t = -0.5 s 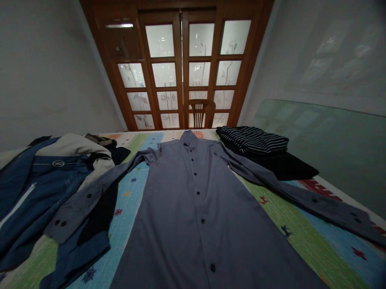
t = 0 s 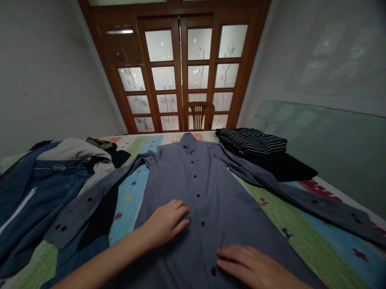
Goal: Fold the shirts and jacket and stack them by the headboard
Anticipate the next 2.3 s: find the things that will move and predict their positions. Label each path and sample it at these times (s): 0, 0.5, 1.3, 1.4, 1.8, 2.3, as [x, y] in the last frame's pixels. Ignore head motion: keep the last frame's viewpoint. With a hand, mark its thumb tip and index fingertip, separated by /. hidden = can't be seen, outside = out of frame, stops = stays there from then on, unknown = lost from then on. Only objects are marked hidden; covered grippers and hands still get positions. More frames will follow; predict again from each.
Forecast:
gray-blue button-up shirt: [198, 202] [198, 202] [191, 174] stops
left hand: [188, 223]/[190, 218] [166, 161]/[166, 157] [152, 148]/[148, 153] [148, 145]/[144, 151] [140, 149]/[137, 152] [169, 149]/[166, 146]

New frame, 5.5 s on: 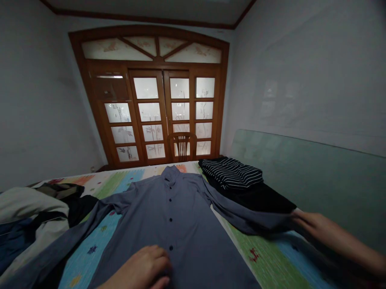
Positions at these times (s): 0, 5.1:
gray-blue button-up shirt: [172, 226] [169, 216]
right hand: [291, 218]/[286, 221] [208, 206]/[203, 196]

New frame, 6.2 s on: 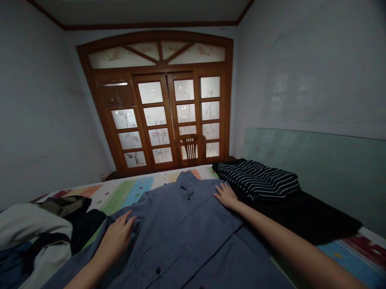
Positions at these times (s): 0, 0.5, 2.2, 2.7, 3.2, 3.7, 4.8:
gray-blue button-up shirt: [192, 234] [190, 234] [186, 240] stops
left hand: [128, 229]/[135, 218] [132, 203]/[129, 208] [111, 277]/[109, 276] [107, 281]/[106, 280] [105, 268]/[113, 250] outside/[145, 257] [83, 271]/[89, 263]
right hand: [214, 194]/[216, 187] [213, 192]/[214, 187] [218, 182]/[217, 183] [210, 197]/[211, 189] [213, 208]/[212, 197] [215, 221]/[213, 209] [220, 200]/[220, 197]

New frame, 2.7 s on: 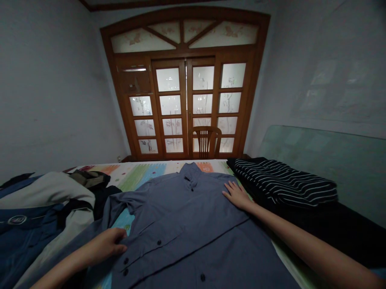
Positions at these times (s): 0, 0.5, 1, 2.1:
left hand: [123, 250]/[122, 249] [122, 239]/[129, 224] [155, 267]/[157, 236] [104, 237]/[109, 231]
right hand: [223, 192]/[225, 184] [226, 203]/[226, 192] [228, 217]/[226, 205] [235, 197]/[235, 193]

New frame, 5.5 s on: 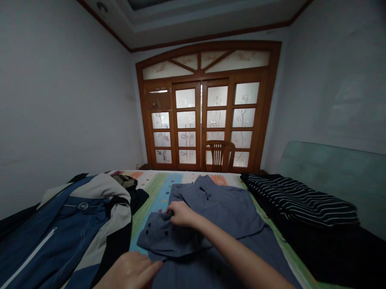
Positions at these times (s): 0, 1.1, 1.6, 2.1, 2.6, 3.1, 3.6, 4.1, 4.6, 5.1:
gray-blue button-up shirt: [211, 237] [210, 239] [207, 239] [203, 235] [205, 232] [207, 234] [207, 235] [208, 237] [209, 238] [208, 240]
left hand: [151, 270]/[164, 269] [175, 210]/[181, 209] [154, 212]/[163, 207] [170, 195]/[178, 192] [173, 188]/[174, 191] [175, 188]/[173, 187] [170, 190]/[167, 193] [167, 190]/[168, 195] [174, 187]/[177, 181] [170, 187]/[167, 187]
right hand: [175, 217]/[165, 215] outside/[292, 283] outside outside/[273, 272] [282, 269]/[285, 275] [285, 247]/[282, 242] [289, 248]/[281, 238] [276, 255]/[268, 241] unknown

